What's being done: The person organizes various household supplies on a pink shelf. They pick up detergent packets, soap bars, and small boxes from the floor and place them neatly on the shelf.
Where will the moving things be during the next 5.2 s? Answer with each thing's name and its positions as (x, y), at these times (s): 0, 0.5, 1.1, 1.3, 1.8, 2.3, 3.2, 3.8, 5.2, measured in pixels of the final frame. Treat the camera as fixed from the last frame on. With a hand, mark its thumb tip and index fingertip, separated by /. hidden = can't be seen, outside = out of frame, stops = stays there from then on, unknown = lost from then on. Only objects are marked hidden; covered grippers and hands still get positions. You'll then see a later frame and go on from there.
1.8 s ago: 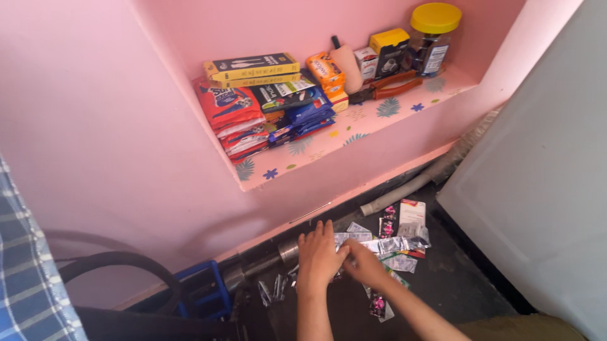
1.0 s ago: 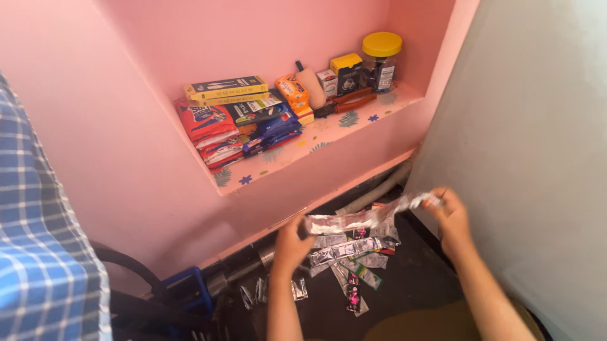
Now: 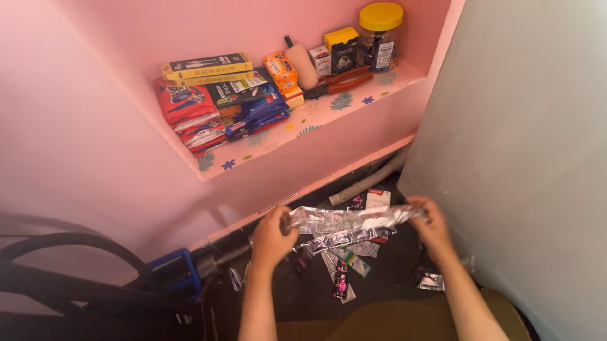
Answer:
black and pink sachet strip: (353, 219) (356, 232) (342, 235) (335, 247) (351, 244) (370, 229) (358, 241) (337, 222) (351, 249)
left hand: (299, 230)/(293, 216) (329, 242)/(334, 226) (302, 235)/(295, 210) (332, 248)/(326, 221) (332, 223)/(344, 216) (351, 249)/(352, 246) (349, 230)/(346, 222) (333, 216)/(346, 217) (336, 216)/(341, 222)
right hand: (409, 216)/(409, 196) (373, 236)/(369, 213) (378, 237)/(374, 217) (338, 263)/(339, 237) (355, 242)/(347, 239) (377, 218)/(367, 220) (362, 232)/(361, 228) (349, 233)/(346, 222) (355, 242)/(356, 236)

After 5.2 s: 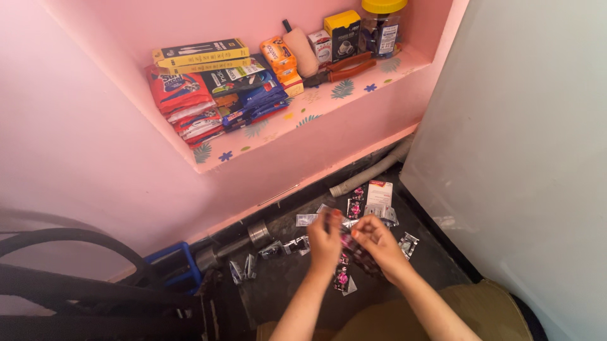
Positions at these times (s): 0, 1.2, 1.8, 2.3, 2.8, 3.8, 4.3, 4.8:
black and pink sachet strip: (351, 244) (354, 242) (307, 231) (343, 227) (319, 231) (317, 233) (343, 226) (364, 244)
left hand: (335, 212)/(340, 217) (364, 233)/(358, 230) (282, 201)/(290, 207) (339, 218)/(344, 221) (296, 205)/(309, 211) (303, 204)/(307, 208) (343, 217)/(339, 216) (355, 253)/(352, 232)
right hand: (354, 238)/(356, 231) (363, 233)/(366, 227) (345, 262)/(345, 257) (358, 239)/(358, 225) (357, 257)/(352, 250) (344, 263)/(342, 257) (369, 232)/(357, 222) (376, 226)/(365, 221)

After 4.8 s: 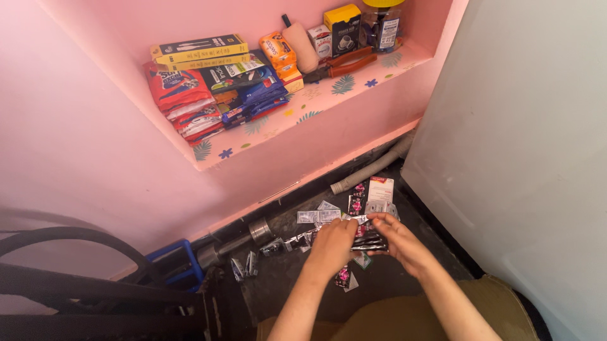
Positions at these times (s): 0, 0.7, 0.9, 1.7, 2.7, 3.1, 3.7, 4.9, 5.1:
black and pink sachet strip: (366, 241) (368, 229) (370, 240) (354, 256) (359, 240) (350, 239) (331, 226) (236, 137) (228, 139)
left hand: (357, 249)/(354, 229) (372, 246)/(359, 223) (370, 265)/(358, 236) (344, 272)/(344, 249) (362, 227)/(353, 213) (334, 213)/(341, 211) (318, 209)/(304, 196) (212, 151)/(210, 147) (218, 157)/(213, 152)
right hand: (378, 222)/(367, 218) (380, 223)/(377, 210) (374, 229)/(370, 216) (351, 278)/(343, 238) (351, 263)/(360, 238) (344, 261)/(360, 219) (361, 232)/(354, 227) (261, 128)/(258, 125) (254, 128)/(255, 125)

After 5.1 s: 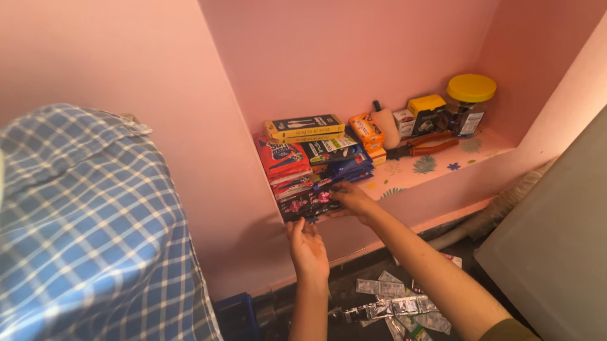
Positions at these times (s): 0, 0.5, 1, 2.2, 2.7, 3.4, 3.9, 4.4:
white and silver sachet strip: (383, 309) (383, 309) (383, 309) (380, 308) (426, 307) (402, 338) outside (416, 325)
left hand: (300, 222)/(292, 214) (299, 218)/(295, 207) (299, 218)/(289, 212) (326, 245)/(325, 236) (371, 301)/(402, 311) (339, 299)/(352, 287) outside (422, 324)/(416, 309)
right hand: (331, 194)/(330, 189) (334, 194)/(342, 192) (333, 202)/(336, 196) (390, 307)/(392, 302) (428, 291)/(424, 281) (467, 328)/(460, 321) (471, 301)/(462, 289) outside/(439, 307)

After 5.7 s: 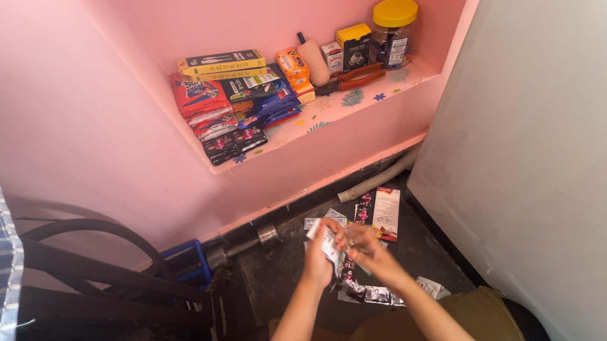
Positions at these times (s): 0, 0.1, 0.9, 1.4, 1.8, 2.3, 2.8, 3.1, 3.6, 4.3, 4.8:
white and silver sachet strip: (331, 246) (327, 249) (306, 246) (345, 238) (320, 242) (336, 238) (370, 241) (355, 228) (332, 241) (325, 245) (320, 242)
left hand: (324, 225)/(336, 231) (309, 221)/(329, 228) (269, 217)/(280, 227) (351, 231)/(349, 229) (308, 221)/(313, 222) (318, 219)/(314, 222) (370, 265)/(357, 244) (354, 240)/(357, 228) (325, 229)/(331, 224) (311, 223)/(317, 218) (321, 228)/(326, 222)
right hand: (352, 252)/(348, 230) (341, 259)/(337, 254) (349, 277)/(347, 250) (350, 254)/(360, 231) (336, 285)/(337, 247) (372, 239)/(376, 240) (397, 229)/(400, 224) (381, 237)/(384, 229) (341, 264)/(343, 241) (332, 273)/(338, 241) (338, 269)/(342, 240)

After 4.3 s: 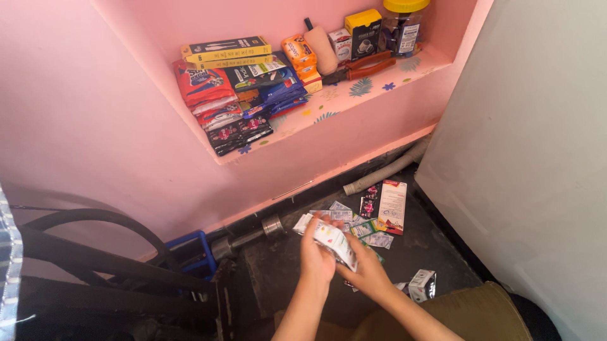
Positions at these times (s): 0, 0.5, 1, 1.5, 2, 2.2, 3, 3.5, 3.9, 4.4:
white and silver sachet strip: (330, 240) (326, 236) (327, 238) (309, 238) (351, 231) (331, 227) (358, 234) (325, 231) (314, 236) (303, 240)
left hand: (316, 217)/(323, 212) (326, 222)/(331, 216) (310, 215)/(318, 217) (284, 212)/(289, 213) (361, 230)/(351, 225) (338, 218)/(333, 218) (376, 259)/(361, 229) (315, 213)/(331, 216) (292, 209)/(302, 216) (260, 213)/(269, 221)
right hand: (337, 267)/(343, 235) (344, 264)/(348, 234) (349, 250)/(345, 251) (359, 270)/(358, 245) (355, 260)/(360, 241) (344, 268)/(353, 245) (366, 244)/(368, 228) (355, 246)/(352, 228) (338, 273)/(336, 250) (350, 277)/(349, 264)

